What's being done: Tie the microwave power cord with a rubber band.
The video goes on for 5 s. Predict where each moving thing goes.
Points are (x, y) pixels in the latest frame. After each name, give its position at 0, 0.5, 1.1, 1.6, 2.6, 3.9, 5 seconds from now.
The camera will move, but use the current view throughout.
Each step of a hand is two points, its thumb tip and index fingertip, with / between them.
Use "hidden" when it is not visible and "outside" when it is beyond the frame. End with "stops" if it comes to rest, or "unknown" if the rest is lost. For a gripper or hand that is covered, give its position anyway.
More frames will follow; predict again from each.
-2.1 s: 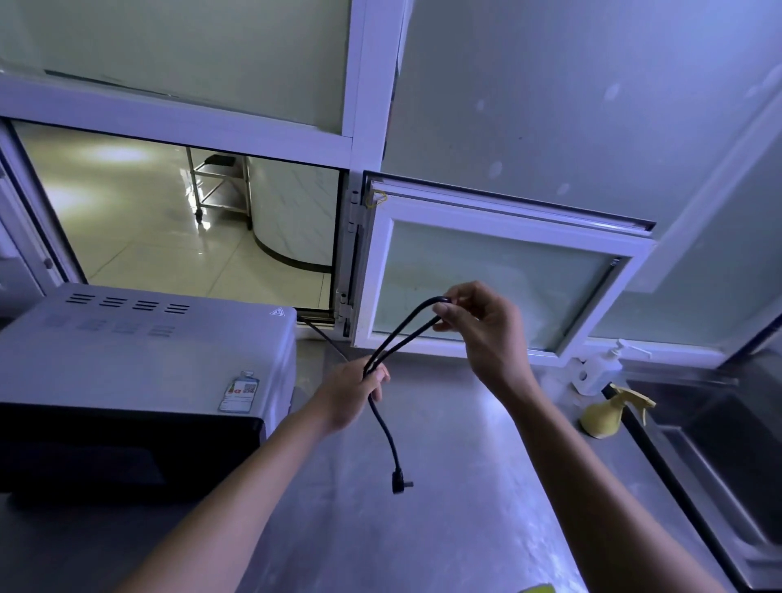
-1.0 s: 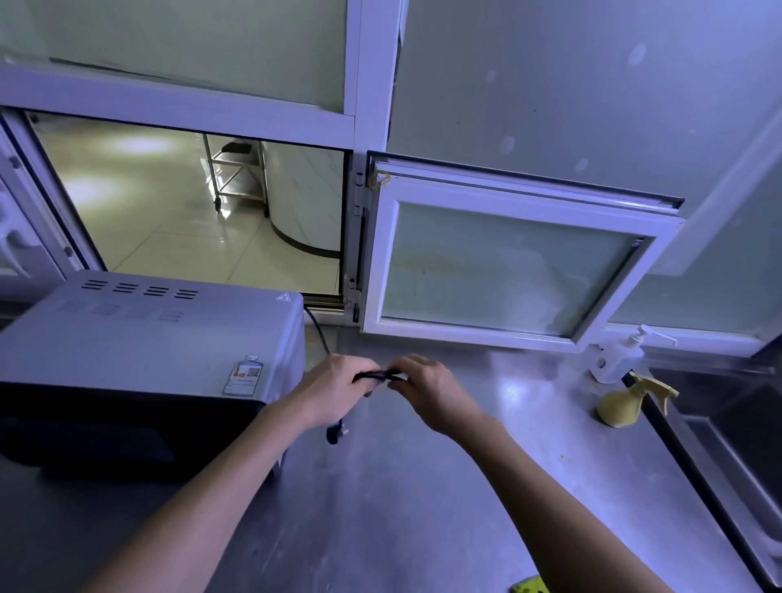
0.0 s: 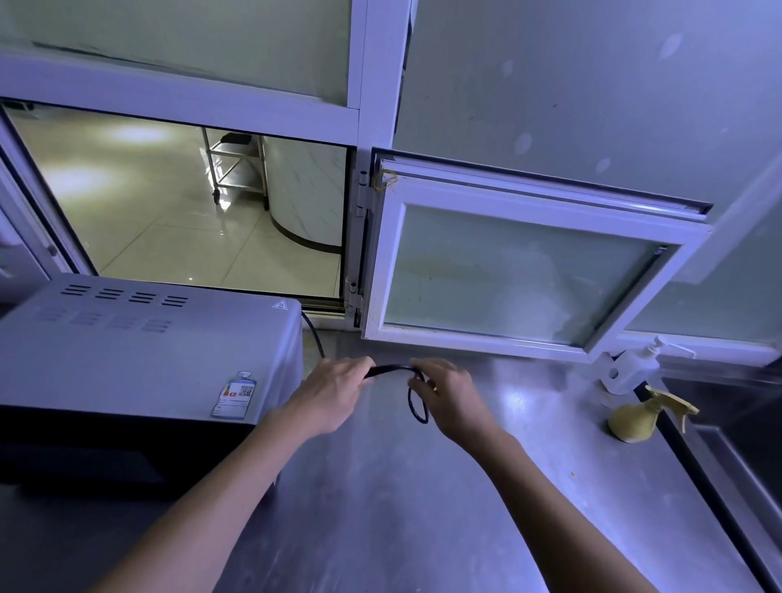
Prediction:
black power cord: (385, 368) (380, 372) (368, 338) (346, 295) (327, 234) (342, 330) (378, 381)
yellow rubber band: (389, 180) (389, 180) (389, 180) (389, 180) (388, 173) (400, 383) (424, 433)
left hand: (366, 376)/(360, 383) (374, 380)/(368, 378) (379, 366)/(365, 345) (347, 311)/(341, 320) (327, 235)/(331, 252) (346, 334)/(346, 350) (375, 381)/(364, 387)
right hand: (415, 379)/(411, 371) (404, 374)/(407, 381) (406, 320)/(397, 331) (377, 269)/(367, 275) (401, 175)/(400, 184) (412, 380)/(408, 385) (434, 453)/(431, 460)

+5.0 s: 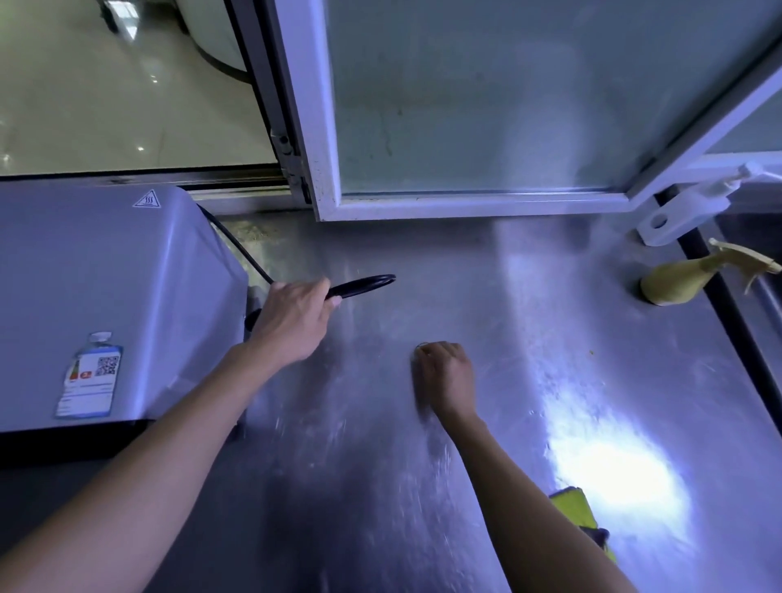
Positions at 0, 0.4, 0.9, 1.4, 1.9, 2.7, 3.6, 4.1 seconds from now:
yellow rubber band: (412, 341) (424, 351) (422, 350) (416, 343) (408, 334) (425, 324) (397, 324) (390, 351)
left hand: (334, 292)/(318, 303) (332, 294)/(317, 307) (331, 294)/(316, 307) (329, 295)/(313, 308) (325, 298)/(306, 312) stops
right hand: (426, 359)/(423, 367) (422, 372)/(426, 370) (431, 366)/(431, 371) (427, 352)/(424, 352) (410, 334)/(400, 346) (423, 326)/(435, 331) (394, 334)/(404, 320) (389, 345)/(389, 353)

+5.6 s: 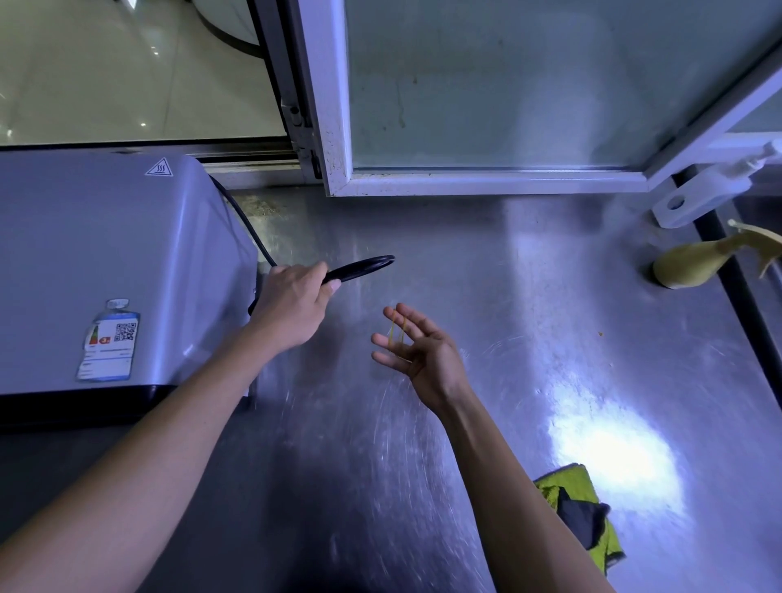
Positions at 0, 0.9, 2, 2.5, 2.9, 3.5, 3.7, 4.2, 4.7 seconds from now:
black power cord: (337, 275) (337, 275) (352, 260) (345, 262) (353, 248) (345, 258) (342, 256) (340, 241) (321, 239)
yellow rubber band: (397, 333) (403, 323) (387, 268) (386, 279) (384, 262) (364, 279) (356, 277) (344, 257) (339, 272)
left hand: (333, 276)/(317, 288) (333, 276)/(315, 290) (351, 262)/(334, 273) (335, 262)/(325, 273) (345, 247)/(333, 258) (332, 255)/(326, 266) (332, 251)/(329, 264) (338, 244)/(329, 261) (323, 244)/(322, 265)
right hand: (402, 352)/(394, 313) (401, 311)/(385, 311) (368, 246)/(382, 254) (367, 251)/(364, 263) (373, 232)/(365, 246) (358, 253)/(343, 269) (356, 246)/(339, 268) (356, 295)/(329, 300) (341, 304)/(344, 310)

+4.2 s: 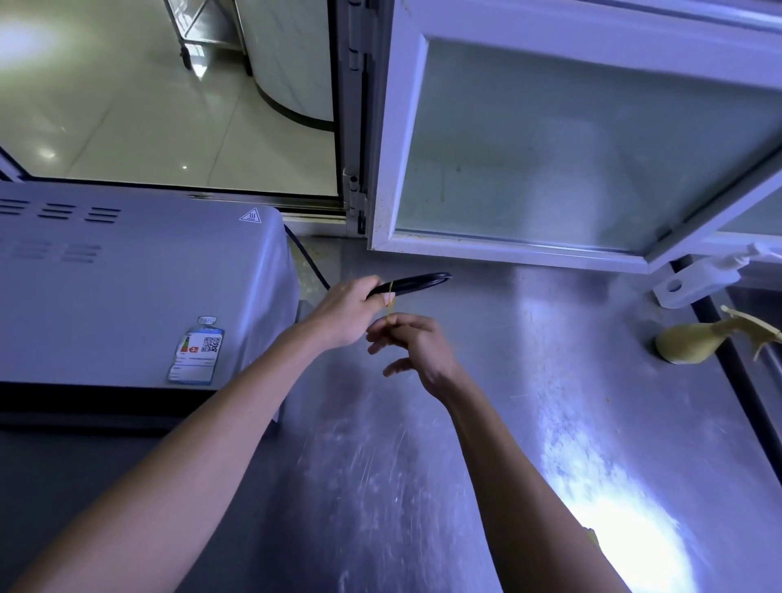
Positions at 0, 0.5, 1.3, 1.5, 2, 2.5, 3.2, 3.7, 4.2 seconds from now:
black power cord: (389, 289) (373, 285) (375, 283) (377, 293) (395, 316) (393, 329) (386, 336) (385, 325) (387, 326)
yellow rubber band: (390, 302) (383, 315) (410, 315) (393, 299) (409, 326) (399, 331) (389, 338) (392, 320) hidden
left hand: (387, 291)/(377, 304) (373, 290)/(371, 307) (370, 292)/(381, 296) (366, 297)/(377, 285) (363, 301)/(386, 301) (360, 313)/(384, 315) (354, 331)/(374, 327) (400, 325)/(376, 337) (380, 319)/(369, 336)
right hand: (396, 336)/(373, 338) (382, 342)/(383, 348) (445, 298)/(413, 292) (448, 297)/(413, 293) (456, 311)/(418, 317) (419, 322)/(412, 335) (414, 316)/(404, 341) (419, 306)/(406, 329) (420, 304)/(409, 329)

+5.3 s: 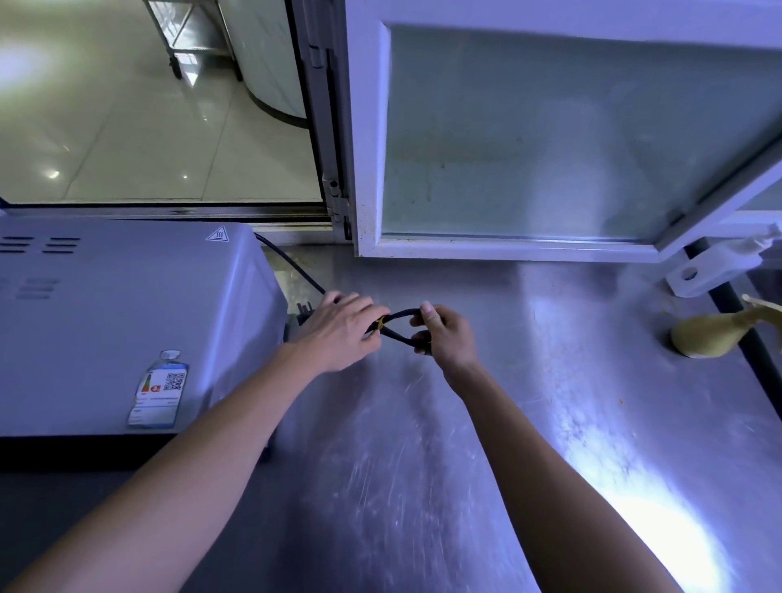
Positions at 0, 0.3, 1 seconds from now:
left hand: (376, 328)/(385, 310) (366, 330)/(373, 312) (363, 329)/(368, 311)
right hand: (425, 306)/(414, 320) (408, 309)/(402, 318) (400, 323)/(397, 323)

